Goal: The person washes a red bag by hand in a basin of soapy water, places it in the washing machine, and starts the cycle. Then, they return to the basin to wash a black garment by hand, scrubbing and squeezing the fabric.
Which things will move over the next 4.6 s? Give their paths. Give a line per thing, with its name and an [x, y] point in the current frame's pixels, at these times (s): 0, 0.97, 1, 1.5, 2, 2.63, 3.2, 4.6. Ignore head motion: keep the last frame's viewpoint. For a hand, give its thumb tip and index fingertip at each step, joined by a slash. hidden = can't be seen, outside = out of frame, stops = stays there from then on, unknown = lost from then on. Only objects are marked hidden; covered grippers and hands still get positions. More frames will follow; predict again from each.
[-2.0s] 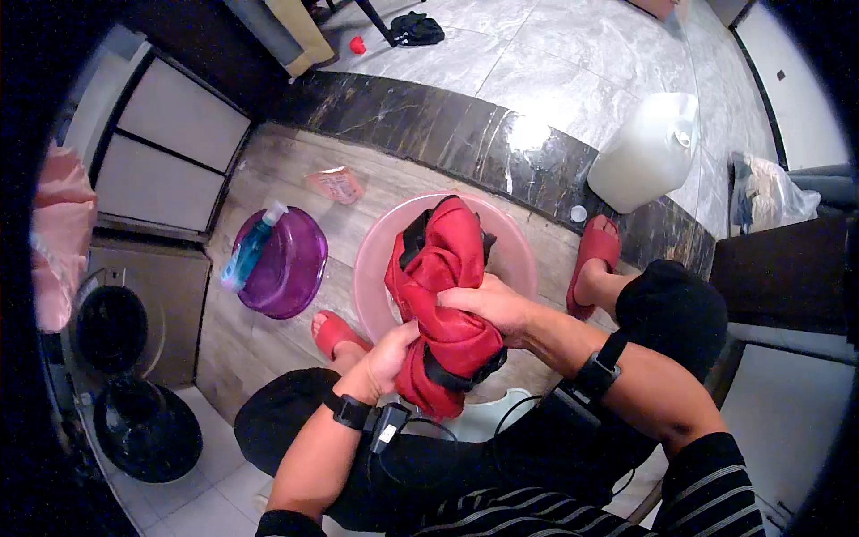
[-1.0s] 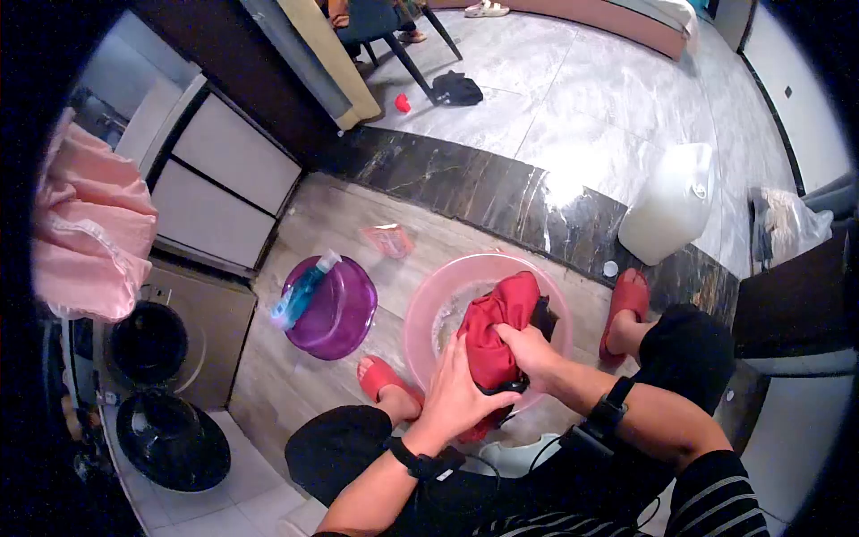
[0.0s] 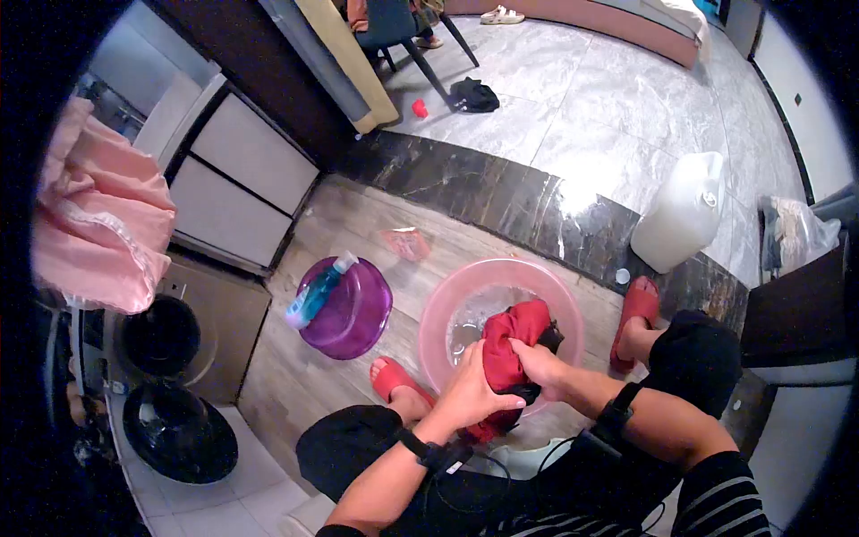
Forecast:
red bag with black straps: [510, 360] [518, 355] [518, 355] [510, 343] [506, 341] [497, 330] [504, 349] [488, 341]
left hand: [520, 400]/[495, 339] [529, 402]/[495, 330] [531, 403]/[494, 328] [514, 387]/[497, 327] [492, 360]/[478, 331] [465, 355]/[458, 318] [462, 348]/[471, 327] [483, 337]/[474, 320]
right hand: [509, 338]/[508, 357] [515, 338]/[508, 355] [515, 337]/[506, 355] [518, 326]/[502, 344] [498, 320]/[491, 338] [535, 266]/[524, 274] [517, 282]/[489, 311] [501, 295]/[490, 306]

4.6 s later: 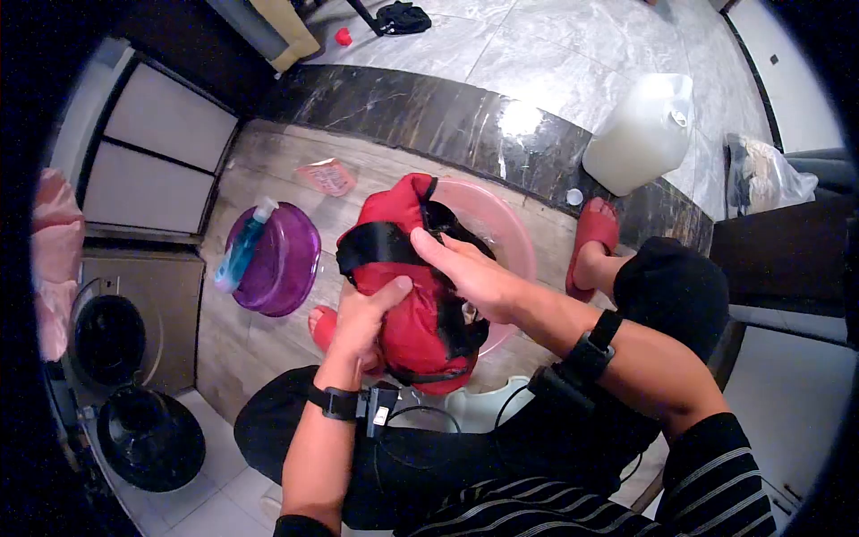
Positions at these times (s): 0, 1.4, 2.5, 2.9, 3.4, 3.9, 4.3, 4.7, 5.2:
red bag with black straps: [413, 285] [421, 293] [417, 301] [415, 290] [402, 263] [419, 268] [417, 277] [412, 277] [419, 275]
left hand: [407, 281]/[397, 259] [363, 284]/[400, 257] [362, 270]/[411, 257] [357, 268]/[407, 256] [344, 252]/[386, 233] [373, 262]/[409, 241] [363, 270]/[414, 241] [363, 270]/[417, 241] [373, 259]/[406, 243]
right hand: [419, 226]/[412, 241] [448, 244]/[423, 258] [445, 295]/[432, 225] [471, 264]/[450, 227] [464, 191]/[449, 193] [450, 214]/[432, 232] [456, 219]/[424, 250] [452, 215]/[423, 248] [452, 211]/[415, 249]

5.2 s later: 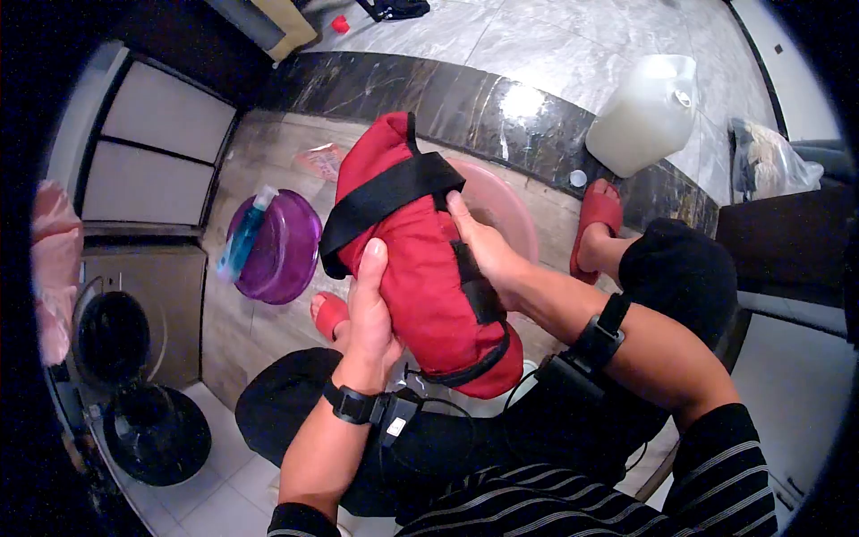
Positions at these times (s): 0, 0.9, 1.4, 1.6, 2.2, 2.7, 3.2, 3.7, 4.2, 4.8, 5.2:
red bag with black straps: [419, 255] [419, 264] [433, 253] [420, 246] [317, 233] [191, 342] [195, 321] [220, 283] [295, 279] [194, 419] [178, 438]
left hand: [370, 238]/[405, 223] [368, 236]/[412, 229] [397, 265]/[436, 250] [391, 262]/[423, 237] [251, 261]/[295, 215] [162, 385]/[167, 336] [161, 363]/[170, 313] [204, 311]/[229, 282] [211, 321]/[239, 306] [178, 441]/[192, 419] [182, 452]/[201, 443]
right hand: [452, 189]/[415, 229] [449, 202]/[422, 241] [454, 191]/[429, 226] [446, 181]/[421, 206] [497, 113]/[471, 139] [534, 105]/[508, 123] [533, 143]/[515, 151] [414, 193]/[423, 206] [404, 236]/[430, 264] [162, 403]/[221, 411] [140, 433]/[179, 444]

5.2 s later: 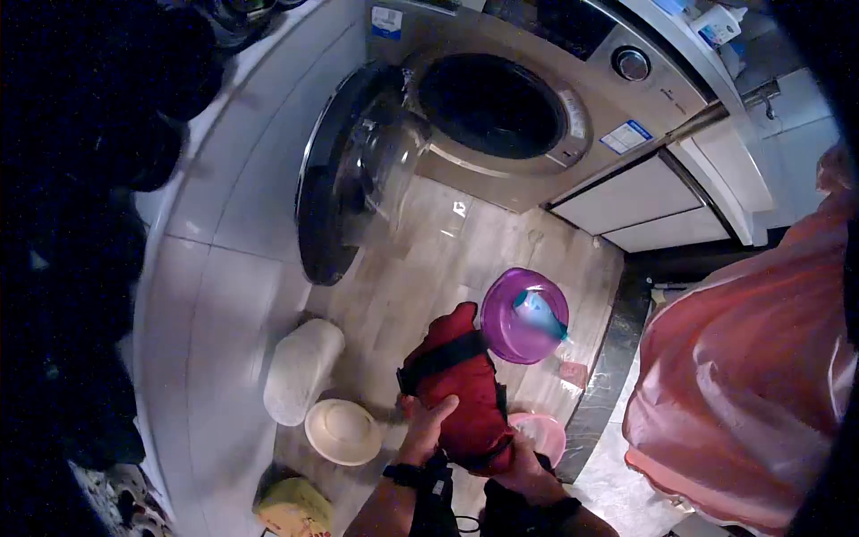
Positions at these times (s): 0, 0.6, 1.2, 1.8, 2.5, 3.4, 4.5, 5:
red bag with black straps: [460, 389] [494, 231] hidden hidden hidden hidden hidden hidden
round washing machine door: [352, 172] [352, 172] [358, 166] [474, 117] stops
left hand: [450, 399]/[439, 385] [497, 230]/[466, 217] [335, 172]/[287, 163] [331, 92]/[333, 97] outside outside [205, 39]/[216, 40] [148, 150]/[158, 152]
right hand: [513, 429]/[481, 429] [518, 262]/[501, 257] [561, 270]/[548, 276] [637, 201]/[620, 212] [669, 107]/[658, 118] [684, 108]/[687, 118] [662, 114]/[665, 123] [543, 136]/[555, 154]

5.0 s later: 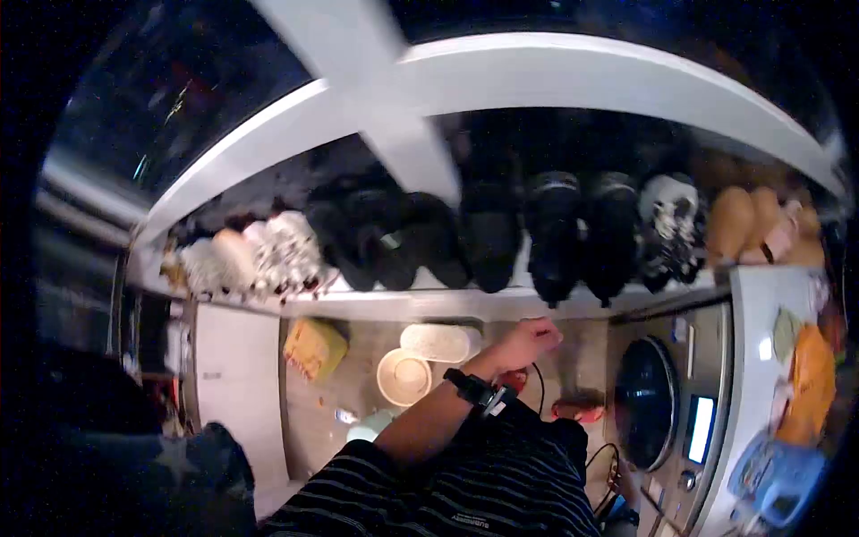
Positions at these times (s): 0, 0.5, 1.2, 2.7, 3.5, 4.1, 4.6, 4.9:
left hand: [554, 340]/[555, 340] [388, 389]/[394, 395] outside outside outside outside unknown
right hand: [626, 456]/[620, 464] [602, 384]/[602, 392] [612, 370]/[616, 366] [405, 455]/[409, 447] [334, 458]/[337, 454] [333, 483]/[336, 476] unknown

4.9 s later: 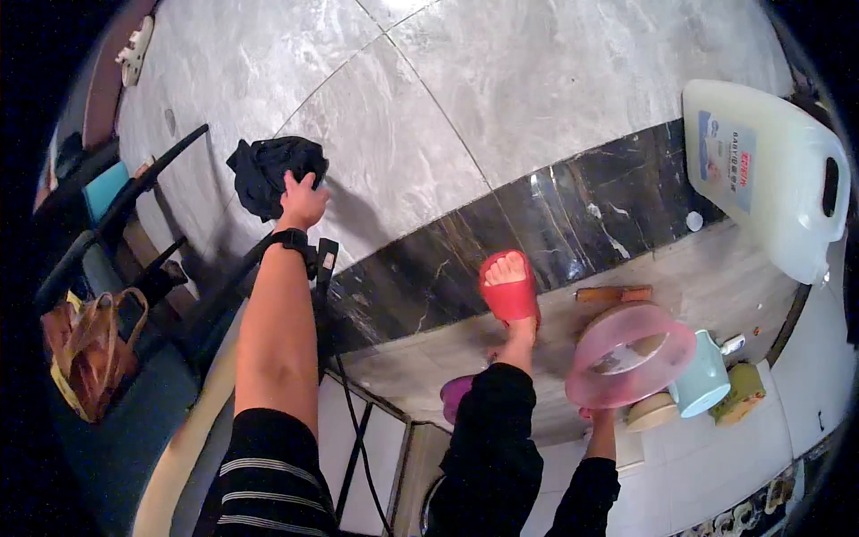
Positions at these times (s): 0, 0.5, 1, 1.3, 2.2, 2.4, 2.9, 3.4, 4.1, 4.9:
black garment with white lettering: [308, 185] [387, 202] [647, 370] [631, 333] stops

